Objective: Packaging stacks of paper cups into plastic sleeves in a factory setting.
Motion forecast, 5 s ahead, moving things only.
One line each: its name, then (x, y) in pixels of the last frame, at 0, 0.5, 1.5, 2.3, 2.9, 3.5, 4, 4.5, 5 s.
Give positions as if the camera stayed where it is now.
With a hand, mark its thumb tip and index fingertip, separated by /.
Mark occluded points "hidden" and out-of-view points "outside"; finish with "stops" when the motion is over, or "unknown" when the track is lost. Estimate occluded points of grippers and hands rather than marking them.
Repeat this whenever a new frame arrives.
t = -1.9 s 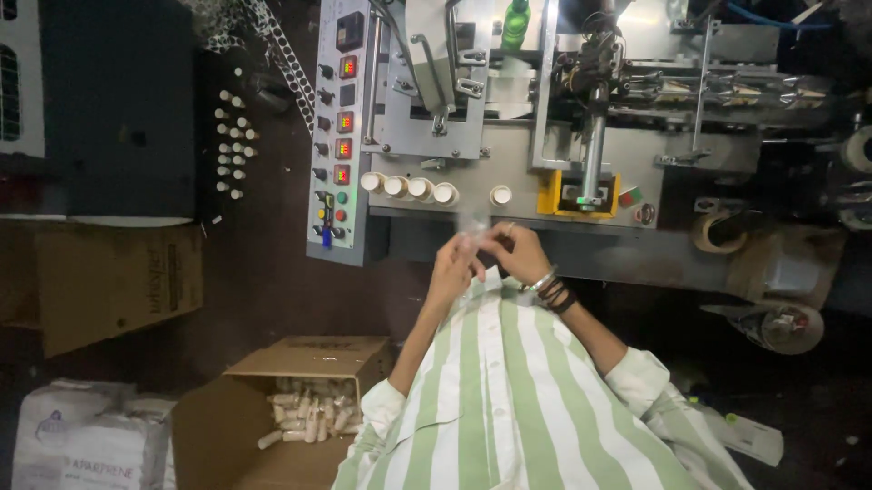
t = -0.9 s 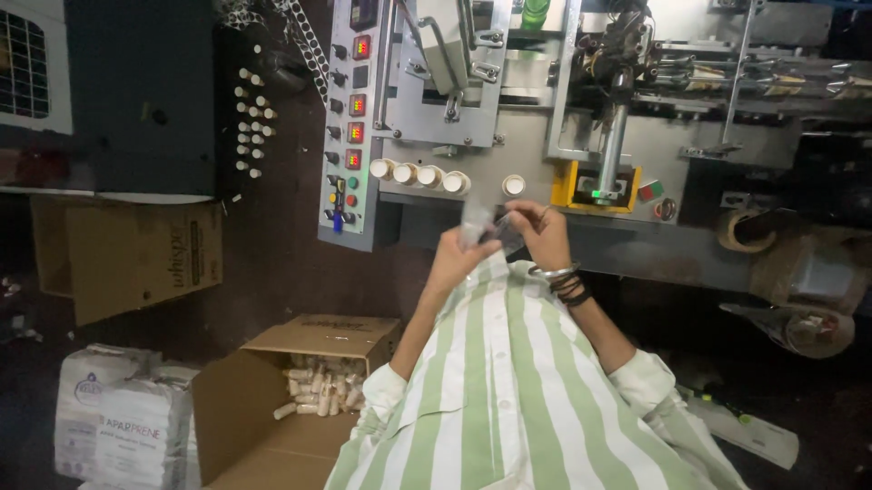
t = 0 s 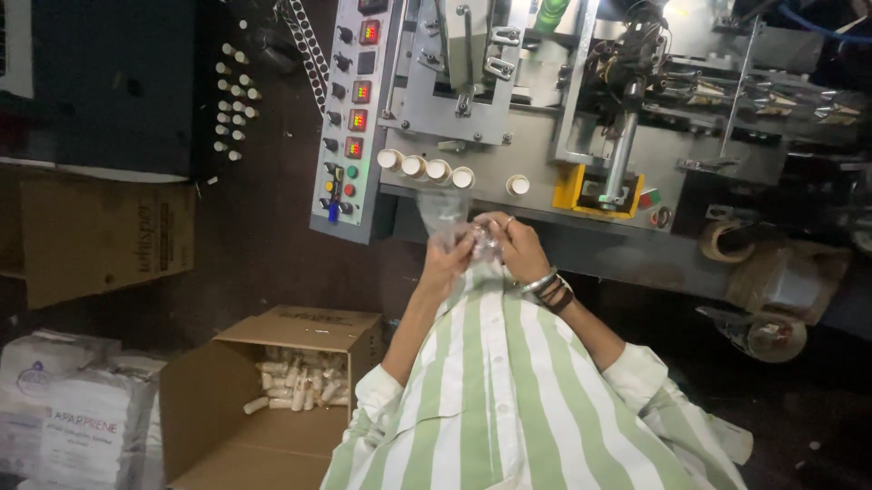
stack of paper cups: (463, 178) (463, 178) (458, 225) (422, 272) (312, 410) hidden hidden hidden hidden
bunch of clear plastic sleeves: (443, 218) (454, 223) (430, 209) (397, 228) (298, 390) (418, 237) (440, 223) (443, 232) (435, 229)
clear plastic sleeve: (481, 248) (462, 270) (462, 230) (423, 275) (312, 410) hidden hidden hidden hidden
left hand: (472, 238)/(476, 236) (467, 254)/(469, 250) (451, 218)/(457, 215) (410, 243)/(420, 237) (309, 386)/(293, 387) (432, 261)/(404, 219) (439, 226)/(442, 226) (448, 236)/(448, 229) (447, 238)/(443, 227)
right hand: (490, 226)/(480, 219) (469, 255)/(470, 265) (462, 195)/(466, 192) (429, 227)/(428, 213) (402, 267)/(397, 250) (426, 239)/(426, 225) (458, 227)/(454, 208) (452, 223)/(456, 223) (453, 227)/(456, 228)

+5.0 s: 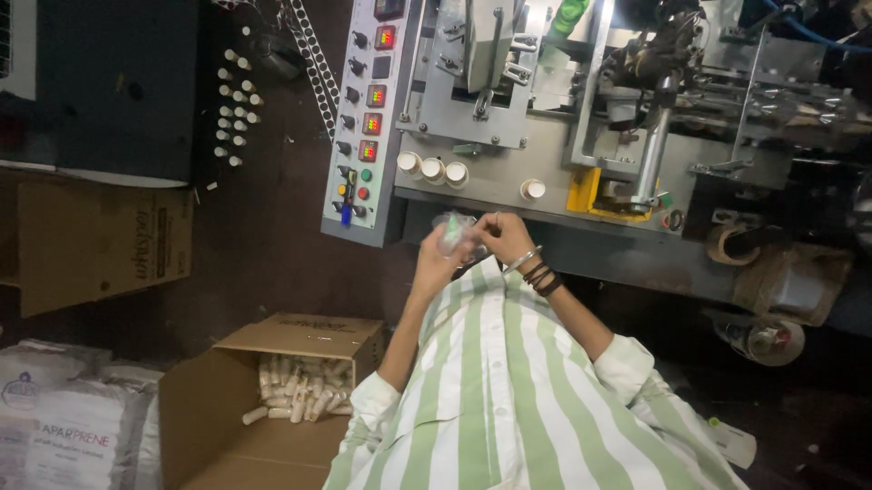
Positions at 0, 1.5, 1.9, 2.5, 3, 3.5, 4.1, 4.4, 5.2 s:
stack of paper cups: (456, 174) (456, 174) (453, 173) (418, 282) (437, 284) (311, 411) hidden hidden hidden
bunch of clear plastic sleeves: (454, 234) (419, 246) (413, 203) (429, 226) (408, 242) (301, 380) (437, 248) (451, 244) (439, 239)
clear plastic sleeve: hidden (449, 276) (437, 197) (418, 279) (439, 281) (312, 411) hidden hidden hidden
left hand: (466, 243)/(462, 232) (459, 243)/(462, 230) (440, 186)/(439, 177) (444, 224)/(454, 225) (438, 251)/(450, 249) (328, 368)/(302, 370) (448, 250)/(451, 261) (453, 243)/(456, 248) (462, 237)/(465, 230)
right hand: (470, 232)/(473, 233) (468, 265)/(474, 271) (452, 159)/(452, 152) (444, 233)/(438, 258) (456, 228)/(453, 219) (448, 245)/(448, 230) (458, 241)/(465, 246) (468, 240)/(464, 239) (471, 227)/(458, 219)

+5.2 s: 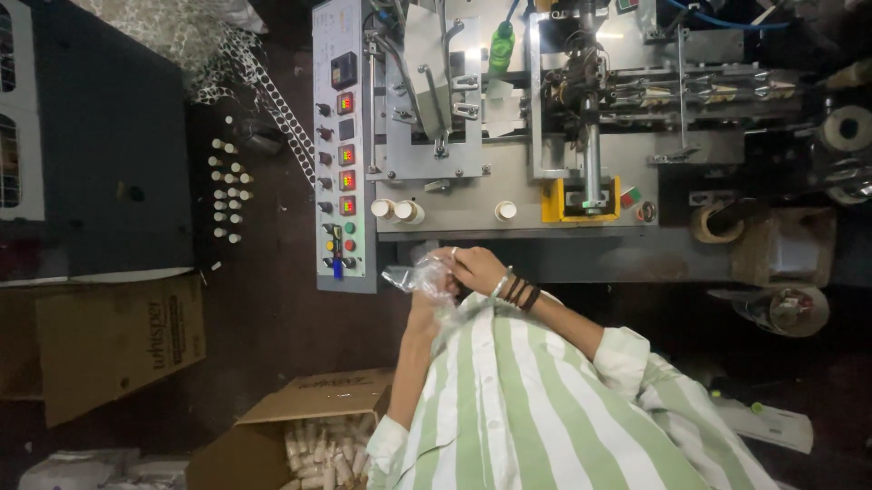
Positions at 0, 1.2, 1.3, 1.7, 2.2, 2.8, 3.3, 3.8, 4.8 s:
stack of paper cups: (409, 212) (409, 212) (409, 212) (409, 212) (414, 210) (416, 331) (431, 308) (342, 466) hidden
bunch of clear plastic sleeves: (420, 279) (406, 279) (402, 279) (425, 294) (390, 237) (414, 260) (399, 275) (305, 467) (495, 315)
clear plastic sleeve: hidden (438, 292) (436, 301) (438, 321) (414, 218) (416, 324) (428, 305) (341, 466) hidden
left hand: (443, 272)/(445, 265) (425, 272)/(428, 270) (430, 270)/(434, 271) (442, 297)/(443, 298) (406, 225)/(405, 220) (428, 266)/(439, 270) (420, 282)/(432, 273) (342, 413)/(345, 415) (505, 326)/(498, 297)
right hand: (443, 263)/(431, 257) (453, 256)/(450, 266) (444, 269)/(445, 277) (446, 306)/(458, 309) (415, 198)/(415, 193) (423, 288)/(427, 305) (419, 280)/(416, 265) (429, 290)/(427, 280) (847, 208)/outside

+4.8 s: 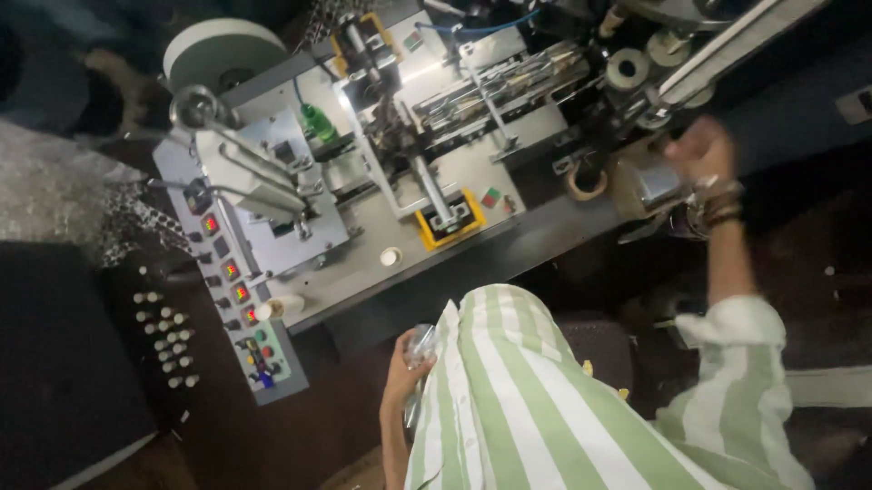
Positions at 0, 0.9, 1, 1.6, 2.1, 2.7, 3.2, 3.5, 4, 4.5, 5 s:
long stack of paper cups: (722, 49) (736, 42) (740, 41) (370, 277) (351, 324) (313, 366) (311, 365) (337, 353) (328, 359) (309, 358) (319, 353)
stack of paper cups: hidden hidden hidden hidden hidden hidden hidden hidden (310, 316) (335, 269) (295, 283)
bunch of clear plastic sleeves: (420, 350) (397, 300) (387, 291) (280, 319) (345, 358) (305, 373) (311, 365) (314, 356) (317, 359) (309, 365) (318, 356)
left hand: (431, 357)/(418, 332) (427, 292)/(433, 292) (423, 276)/(426, 273) (305, 300)/(290, 282) (377, 366)/(351, 321) (334, 363)/(321, 339) (332, 359)/(325, 336) (335, 352)/(345, 337) (329, 348)/(345, 342) (320, 350)/(337, 345) (324, 346)/(345, 332)

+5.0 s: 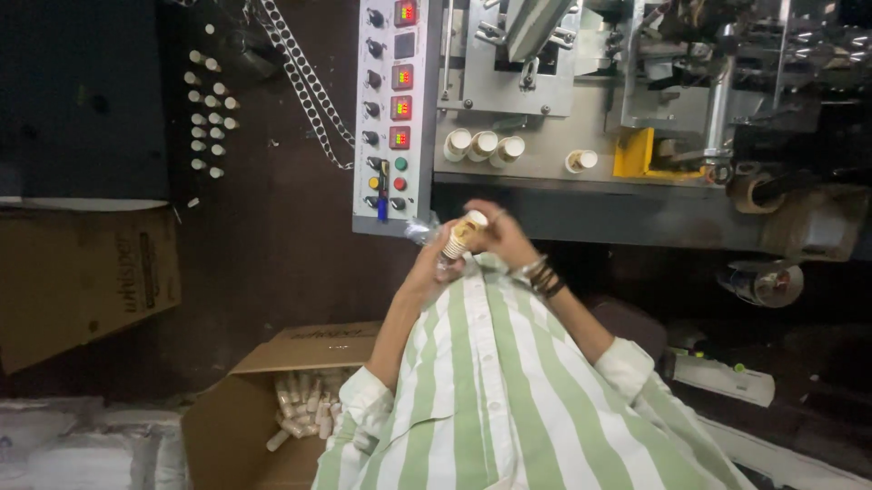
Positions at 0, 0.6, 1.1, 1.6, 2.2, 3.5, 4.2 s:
long stack of paper cups: (463, 235) (590, 156) stops
stack of paper cups: (507, 151) (507, 151) (507, 151) (507, 151) (507, 151) (507, 151) (467, 238)
bunch of clear plastic sleeves: (428, 234) (428, 220) (469, 224) (469, 218) (436, 221) (424, 196) (450, 204)
clear plastic sleeve: hidden hidden hidden hidden (477, 239) (468, 208) (451, 242)
left hand: (441, 228)/(461, 223) (437, 222)/(455, 218) (482, 231)/(475, 226) (479, 227)/(477, 216) (463, 229)/(466, 217) (454, 199)/(459, 198) (465, 215)/(476, 219)
right hand: (473, 233)/(473, 206) (567, 156)/(605, 151) (496, 219)/(489, 216) (493, 216)/(489, 212) (485, 214)/(473, 202) (477, 179)/(476, 183) (477, 193)/(478, 213)

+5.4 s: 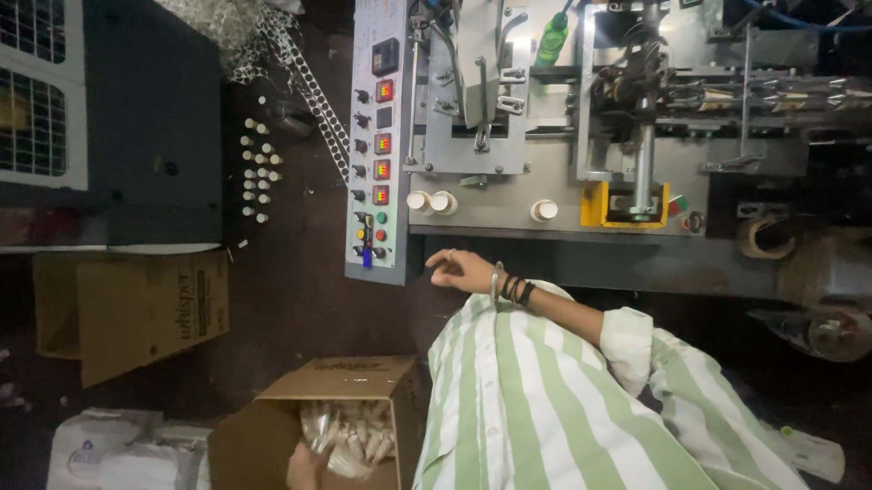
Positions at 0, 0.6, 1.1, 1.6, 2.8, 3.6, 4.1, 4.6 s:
stack of paper cups: (443, 203) (443, 203) (443, 203) (443, 203) (470, 213) (440, 312) (380, 364) hidden
bunch of clear plastic sleeves: (317, 427) (443, 282) (435, 268) (446, 281) (476, 218) (445, 302) (381, 361) hidden
left hand: (340, 428)/(320, 428) (437, 287)/(435, 286) (435, 272)/(441, 266) (442, 262)/(446, 272) (452, 221)/(457, 217) (451, 278)/(458, 281) (392, 344)/(383, 328) (420, 347)/(412, 337)
right hand: (436, 284)/(427, 268) (437, 262)/(438, 258) (448, 249)/(443, 254) (469, 246)/(461, 255) (470, 198)/(472, 194) (472, 257)/(466, 265) (438, 311)/(440, 288) (601, 284)/(609, 276)

